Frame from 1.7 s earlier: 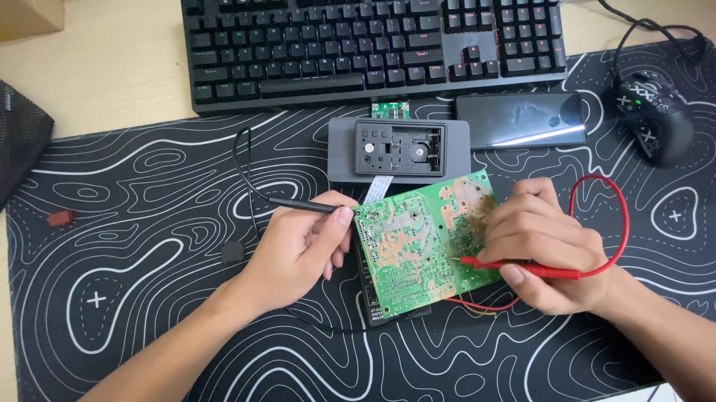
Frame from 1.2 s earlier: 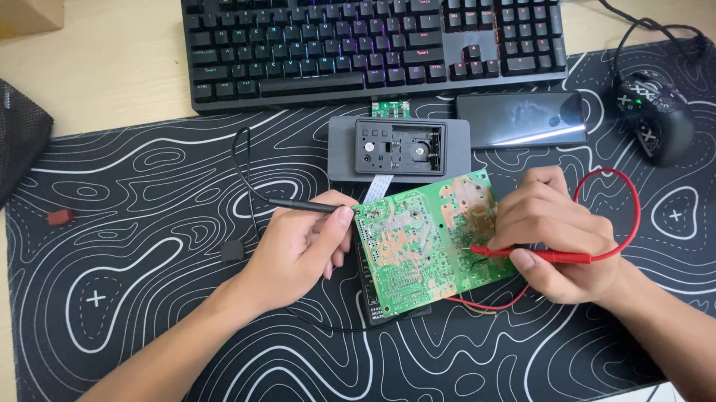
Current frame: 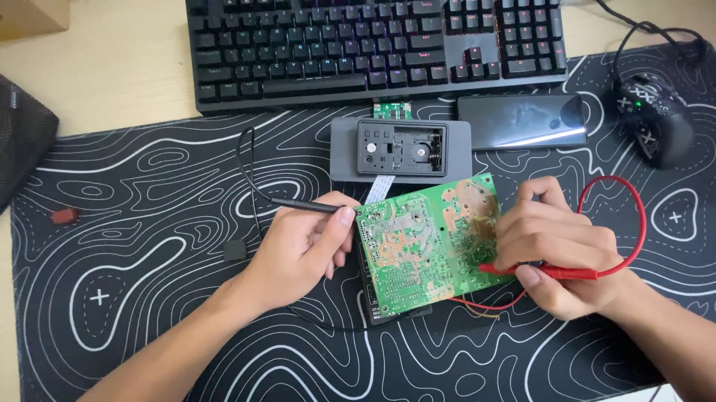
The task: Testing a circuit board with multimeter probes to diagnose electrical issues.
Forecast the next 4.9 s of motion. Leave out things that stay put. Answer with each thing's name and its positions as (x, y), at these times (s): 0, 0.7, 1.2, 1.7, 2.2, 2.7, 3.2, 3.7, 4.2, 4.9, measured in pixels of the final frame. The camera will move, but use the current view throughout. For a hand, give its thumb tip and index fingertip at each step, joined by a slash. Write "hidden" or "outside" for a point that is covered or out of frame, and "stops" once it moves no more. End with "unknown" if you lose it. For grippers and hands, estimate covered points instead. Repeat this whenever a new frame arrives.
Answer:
red multimeter probe: (539, 271) (528, 288) (505, 293) (497, 300) (494, 292) (513, 255) (506, 254) (497, 249) (490, 247) (484, 259)
black multimeter probe: (313, 207) (315, 208) (304, 222) (296, 244) (293, 239) (295, 245) (290, 235) (293, 230) (298, 237) (295, 248)
left hand: (348, 214)/(363, 235) (349, 215)/(362, 233) (347, 224)/(346, 232) (345, 208)/(351, 228) (340, 208)/(341, 249) (341, 210)/(343, 246) (341, 206)/(337, 245) (343, 205)/(341, 243) (342, 207)/(351, 237) (344, 208)/(345, 245)
right hand: (517, 264)/(503, 273) (508, 285)/(490, 288) (479, 293)/(467, 289) (472, 294)/(459, 288) (472, 288)/(457, 277) (491, 251)/(477, 241) (485, 254)/(470, 242) (483, 247)/(462, 233) (475, 248)/(456, 237) (475, 268)/(448, 254)

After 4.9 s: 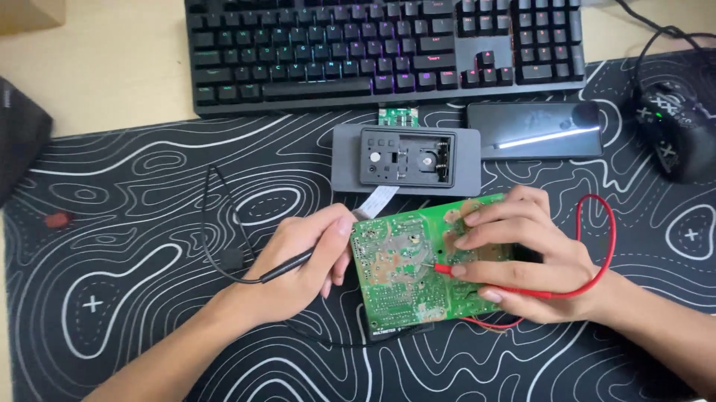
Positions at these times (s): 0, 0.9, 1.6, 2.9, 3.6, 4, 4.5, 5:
red multimeter probe: (493, 283) (504, 298) (508, 298) (507, 304) (509, 303) (512, 303) (507, 303) (511, 292)
right hand: (483, 292)/(455, 274) (494, 302)/(464, 290) (500, 300)/(472, 296) (498, 304)/(471, 301) (500, 305)/(473, 302) (500, 303)/(472, 299) (495, 304)/(470, 299) (496, 290)/(473, 293)

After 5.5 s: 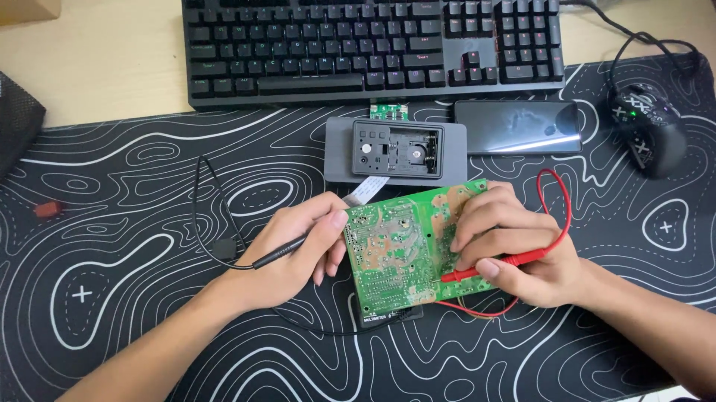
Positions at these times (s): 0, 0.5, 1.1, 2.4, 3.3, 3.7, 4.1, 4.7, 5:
red multimeter probe: (493, 265) (493, 258) (513, 238) (502, 231) (523, 202) (534, 205) (534, 205) stops
right hand: (481, 262)/(458, 271) (479, 256)/(459, 267) (503, 231)/(476, 243) (491, 229)/(468, 225) (516, 196)/(488, 194) (525, 196)/(496, 200) (523, 197)/(496, 200) (498, 204)/(486, 200) (497, 199)/(478, 199)

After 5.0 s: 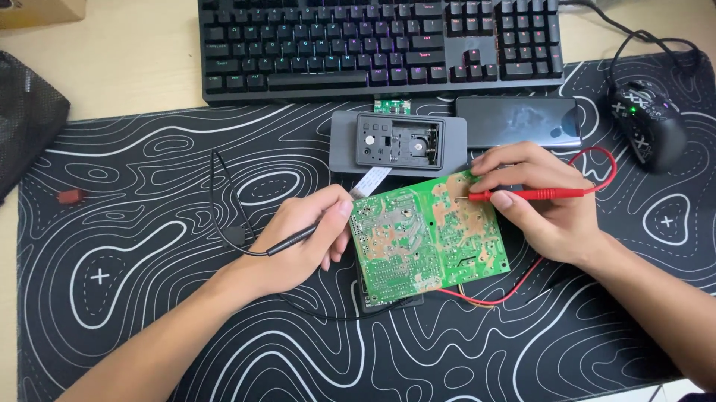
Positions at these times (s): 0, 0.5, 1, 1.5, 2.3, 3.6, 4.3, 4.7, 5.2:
red multimeter probe: (526, 195) (531, 197) (530, 195) (534, 202) (528, 222) (520, 254) (512, 263) stops
right hand: (496, 190)/(478, 190) (500, 191)/(478, 195) (502, 188)/(479, 190) (503, 197)/(480, 204) (494, 219)/(472, 226) (486, 248)/(468, 249) (478, 260)/(460, 261) (478, 264)/(461, 266) (476, 266)/(459, 265)

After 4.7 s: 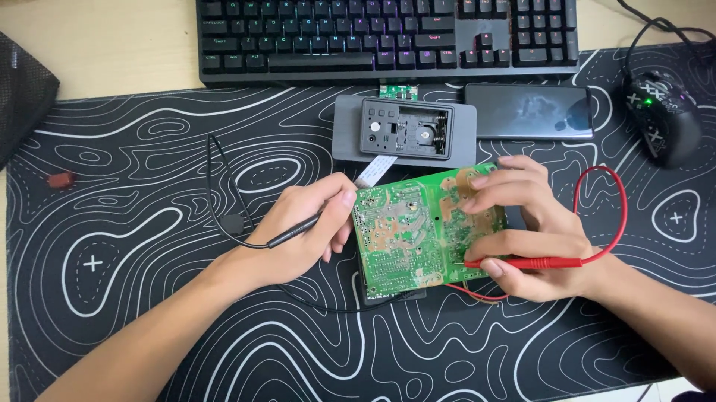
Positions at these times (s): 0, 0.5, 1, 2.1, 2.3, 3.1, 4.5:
red multimeter probe: (522, 264) (519, 263) (517, 269) (500, 284) (498, 282) (504, 271) (522, 237)
right hand: (486, 258)/(468, 260) (484, 260)/(465, 259) (482, 265)/(462, 263) (465, 283)/(444, 271) (465, 282)/(443, 269) (470, 271)/(462, 259) (485, 235)/(476, 225)

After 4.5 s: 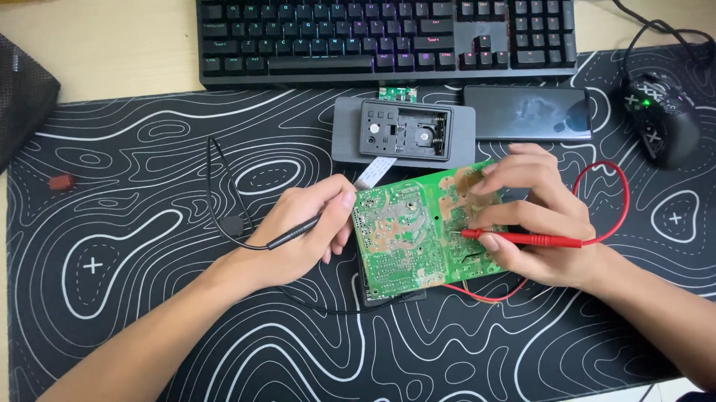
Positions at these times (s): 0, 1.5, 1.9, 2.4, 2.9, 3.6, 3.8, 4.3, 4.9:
red multimeter probe: (521, 238) (524, 261) (532, 267) (537, 271) (528, 278) (500, 287) stops
right hand: (485, 236)/(475, 226) (488, 255)/(480, 250) (494, 258)/(484, 260) (501, 263)/(492, 266) (490, 271)/(483, 270) (464, 287)/(454, 275) (459, 288)/(448, 275) stops

